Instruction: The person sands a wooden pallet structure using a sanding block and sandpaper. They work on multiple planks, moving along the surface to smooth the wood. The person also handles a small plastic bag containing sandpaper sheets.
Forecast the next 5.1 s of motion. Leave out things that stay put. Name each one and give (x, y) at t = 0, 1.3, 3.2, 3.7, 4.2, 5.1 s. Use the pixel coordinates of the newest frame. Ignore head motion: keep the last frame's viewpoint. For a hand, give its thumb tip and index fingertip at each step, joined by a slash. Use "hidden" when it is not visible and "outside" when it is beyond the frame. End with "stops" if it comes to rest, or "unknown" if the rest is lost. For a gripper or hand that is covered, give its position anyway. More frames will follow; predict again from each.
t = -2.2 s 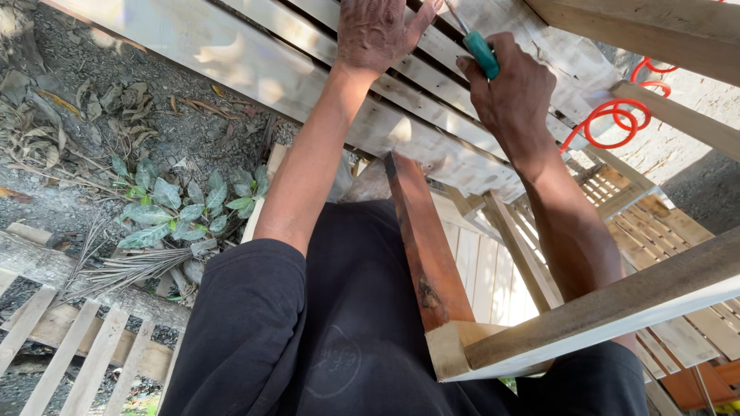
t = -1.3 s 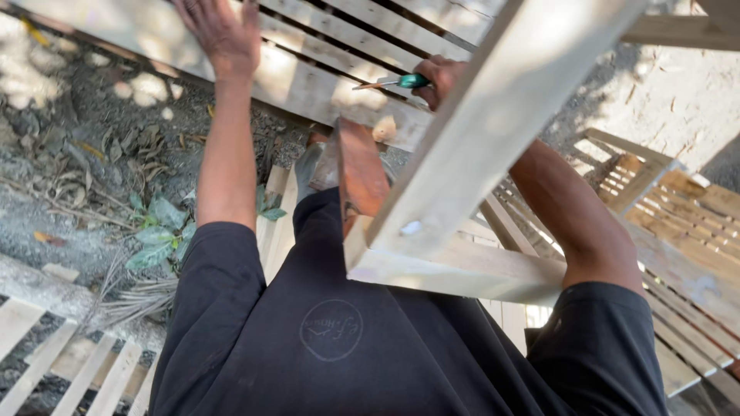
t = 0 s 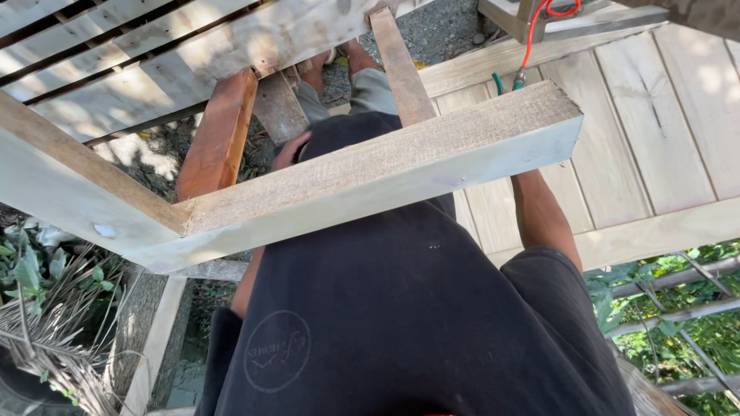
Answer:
green air blow gun with red hose: (511, 84) (376, 188) (118, 146) (118, 146) hidden hidden
left hand: (315, 151)/(312, 130) (300, 281)/(299, 271) unknown
right hand: (503, 116)/(506, 103) (364, 211)/(368, 181) unknown

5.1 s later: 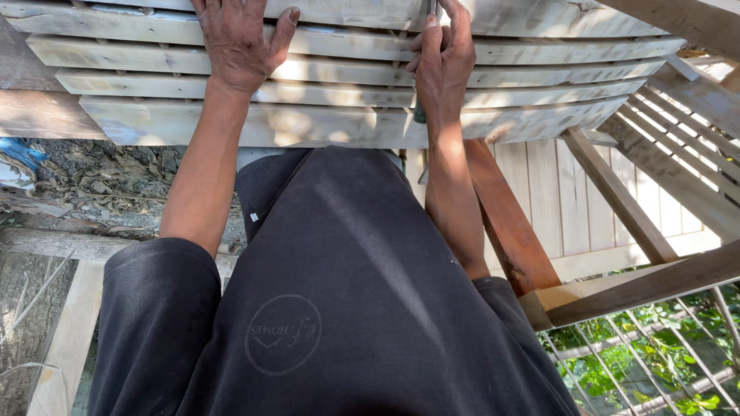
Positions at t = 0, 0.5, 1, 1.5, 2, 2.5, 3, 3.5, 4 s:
metal chisel with green handle: (425, 60) (425, 64) (410, 58) (435, 56) (449, 30) (455, 28) (484, 31) (490, 35) (503, 27)
left hand: (283, 22)/outside (287, 24)/outside (289, 27)/outside (393, 44)/(404, 3) (398, 40)/outside (401, 40)/(413, 0) (418, 77)/(443, 35) (429, 85)/(436, 32) (422, 78)/(431, 29)
right hand: (434, 19)/outside (434, 16)/outside (429, 10)/outside (441, 32)/(448, 3) (445, 26)/outside (449, 21)/(452, 2) (472, 10)/outside (458, 10)/outside (461, 11)/outside

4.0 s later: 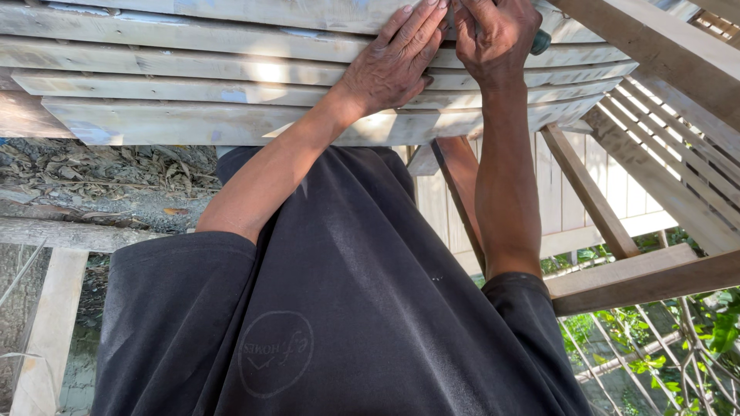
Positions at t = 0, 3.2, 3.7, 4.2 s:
metal chisel with green handle: (509, 28) hidden hidden (494, 56)

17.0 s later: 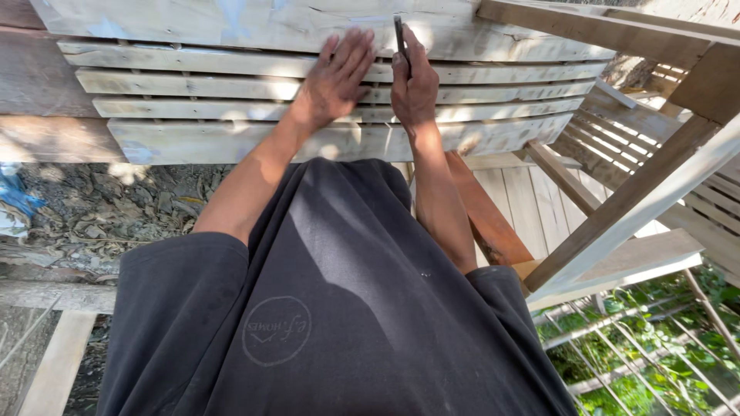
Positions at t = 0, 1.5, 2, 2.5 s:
left hand: (367, 91)/(370, 44) (108, 51)/(64, 58) (108, 43)/(63, 50) (101, 35)/(51, 40)

